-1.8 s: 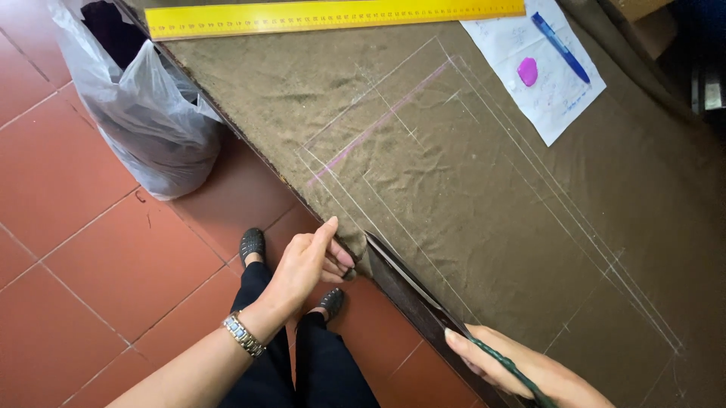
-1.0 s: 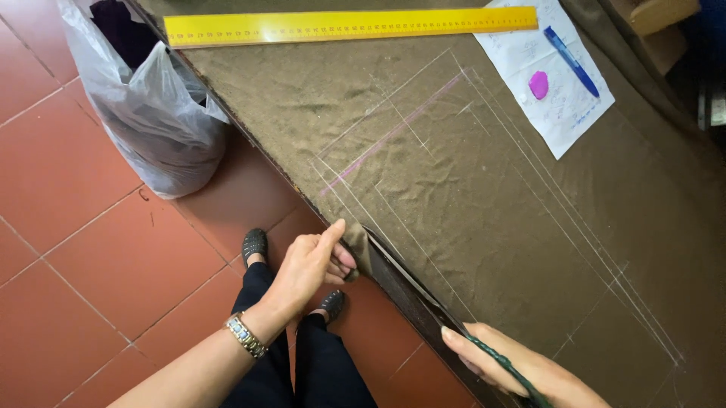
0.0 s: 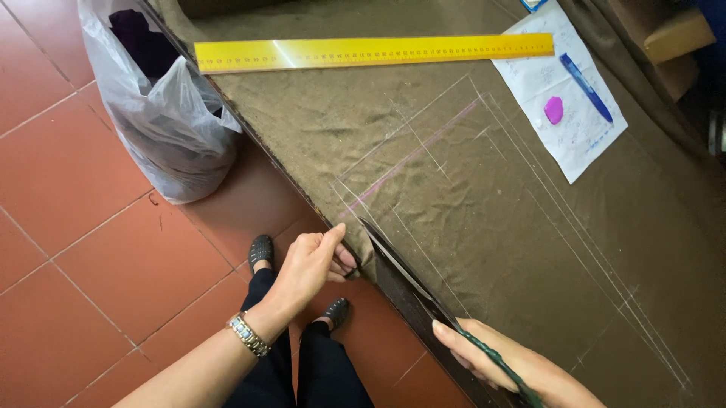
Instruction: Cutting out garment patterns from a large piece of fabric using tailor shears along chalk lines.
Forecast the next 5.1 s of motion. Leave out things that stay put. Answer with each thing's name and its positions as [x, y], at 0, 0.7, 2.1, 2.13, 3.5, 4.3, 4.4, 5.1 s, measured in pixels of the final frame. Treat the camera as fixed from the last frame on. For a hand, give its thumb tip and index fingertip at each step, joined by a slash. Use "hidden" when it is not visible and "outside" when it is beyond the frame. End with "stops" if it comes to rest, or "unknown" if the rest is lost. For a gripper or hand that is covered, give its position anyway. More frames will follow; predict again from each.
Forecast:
green-handled tailor shears: [445, 316] [431, 302] [457, 310] [456, 311] [610, 253] [419, 255] [408, 256] [328, 305]
long brown fabric strip: [360, 256] [354, 248] [367, 282] [368, 283] [476, 249] stops
left hand: [343, 225]/[354, 268] [342, 224]/[351, 265] [361, 262]/[343, 263] [362, 263]/[343, 262] [400, 200]/[406, 183] [294, 54]/[305, 57] [299, 82]/[311, 86] [287, 202]/[320, 176]
right hand: [434, 325]/[468, 356] [420, 308]/[454, 339] [422, 339]/[445, 354] [418, 336]/[441, 350] [583, 258]/[580, 281] [405, 245]/[400, 277] [391, 244]/[377, 283] [290, 312]/[307, 318]

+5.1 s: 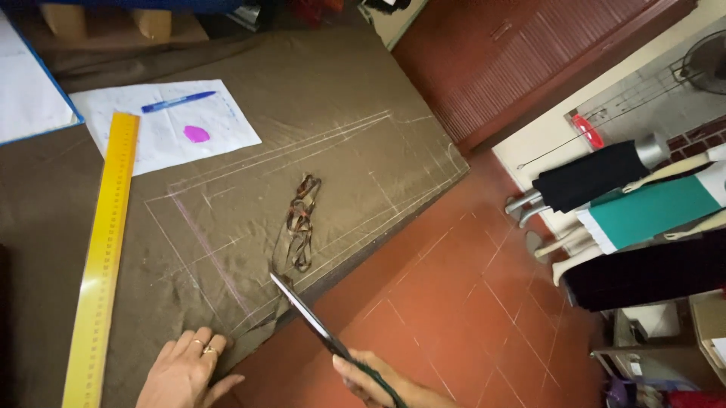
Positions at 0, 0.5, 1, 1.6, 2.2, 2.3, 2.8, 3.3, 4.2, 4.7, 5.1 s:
green-handled tailor shears: [340, 350] [327, 360] [337, 391] outside outside outside outside [275, 406] outside [278, 403] [283, 404]
left hand: [240, 375]/[220, 346] [221, 351]/[208, 355] [237, 364]/[221, 358] [231, 363]/[222, 365] [226, 371]/[206, 361] [196, 358]/[179, 351] [166, 349]/[154, 350] [168, 348]/[158, 347] [167, 350]/[158, 348] [169, 347]/[160, 345] [170, 345]/[162, 343]
right hand: [345, 373]/[344, 362] [349, 358]/[351, 358] [348, 396]/outside outside outside outside outside outside outside outside outside

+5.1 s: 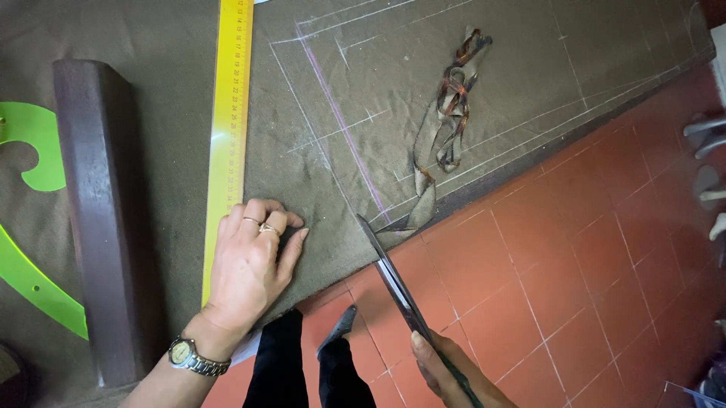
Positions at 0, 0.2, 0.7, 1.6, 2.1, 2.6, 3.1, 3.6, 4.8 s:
green-handled tailor shears: [416, 323] [416, 323] [418, 322] [398, 292] [380, 262] [380, 261] [359, 227] [359, 225] [317, 158]
right hand: [429, 356]/[403, 340] [424, 347]/[407, 347] [418, 332]/[410, 364] [399, 296]/[410, 338] [377, 264]/[388, 303] [378, 260]/[388, 305] [350, 229]/[371, 274] [349, 223]/[369, 274] [300, 154]/[327, 209]

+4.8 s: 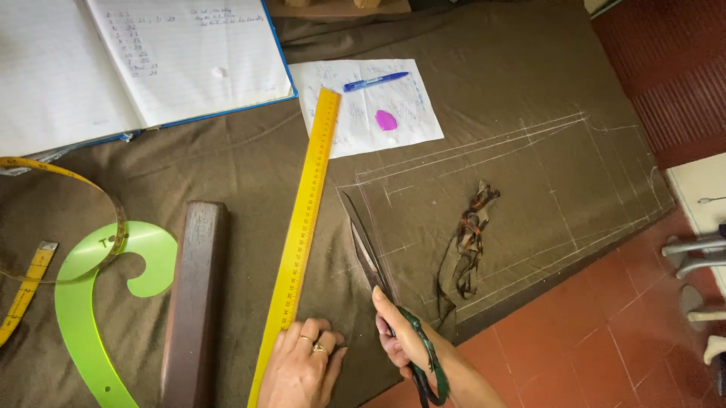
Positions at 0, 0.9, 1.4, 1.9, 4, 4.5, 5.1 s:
green-handled tailor shears: [383, 290] [379, 276] [377, 273] [535, 310] [712, 289] [719, 292] outside
long brown fabric strip: [468, 243] [468, 243] [468, 243] [468, 243] [527, 213] [511, 203] [511, 203]
left hand: [346, 348]/[340, 342] [348, 350]/[341, 345] [348, 350]/[342, 346] [313, 362]/[302, 337] [631, 217]/[631, 202] [668, 232]/[674, 209] [678, 229]/[683, 211]
right hand: [372, 287]/[387, 334] [367, 266]/[383, 314] [365, 268]/[382, 309] [629, 383]/[513, 320] [678, 296]/[680, 306] unknown

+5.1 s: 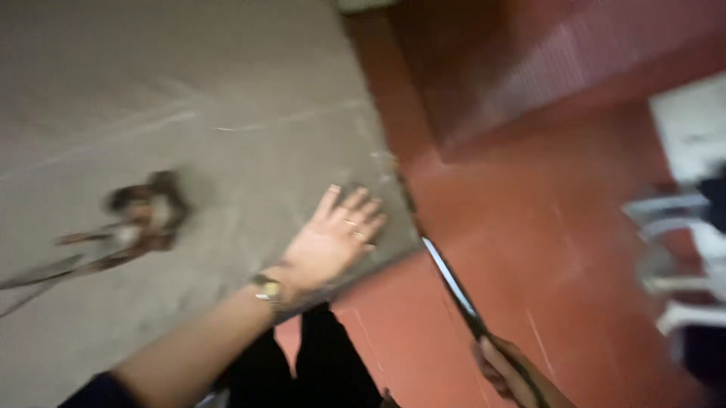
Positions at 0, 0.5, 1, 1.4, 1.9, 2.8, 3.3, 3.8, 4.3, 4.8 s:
green-handled tailor shears: [479, 330] [473, 339] [453, 318] [449, 313] [450, 315] [451, 310] [448, 292] [449, 294] [439, 268] [442, 269]
left hand: [374, 252]/[387, 221] [371, 230]/[384, 204] stops
right hand: [480, 329]/[495, 351] [488, 339]/[466, 362] [455, 327]/[446, 344] [444, 320]/[438, 336] [443, 323]/[441, 336] [453, 329]/[438, 330] [444, 309]/[446, 327] [448, 324]/[438, 307] [432, 279]/[444, 298] [434, 280]/[449, 301]

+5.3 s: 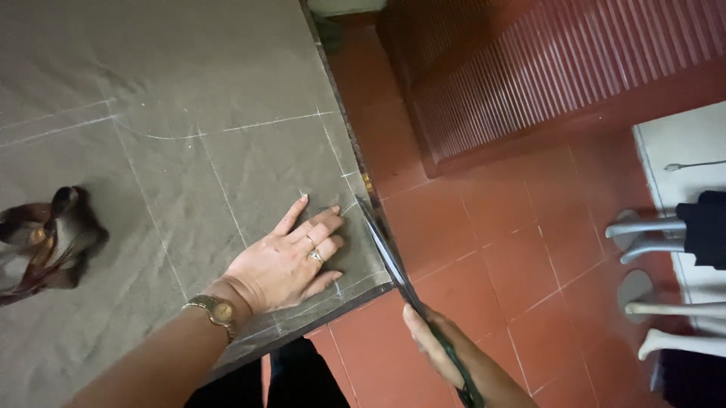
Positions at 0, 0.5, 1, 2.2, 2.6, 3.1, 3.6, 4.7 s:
green-handled tailor shears: [413, 300] [408, 295] [409, 302] [410, 299] [410, 304] [411, 303] [410, 302] [392, 276]
left hand: [343, 274]/[337, 240] [311, 186]/[318, 130] stops
right hand: [428, 339]/[410, 306] [420, 328]/[400, 305] [404, 314]/[408, 327] [405, 314]/[403, 335] [406, 312]/[410, 335] [401, 313]/[408, 337] [400, 313]/[399, 330] [395, 302]/[380, 278]

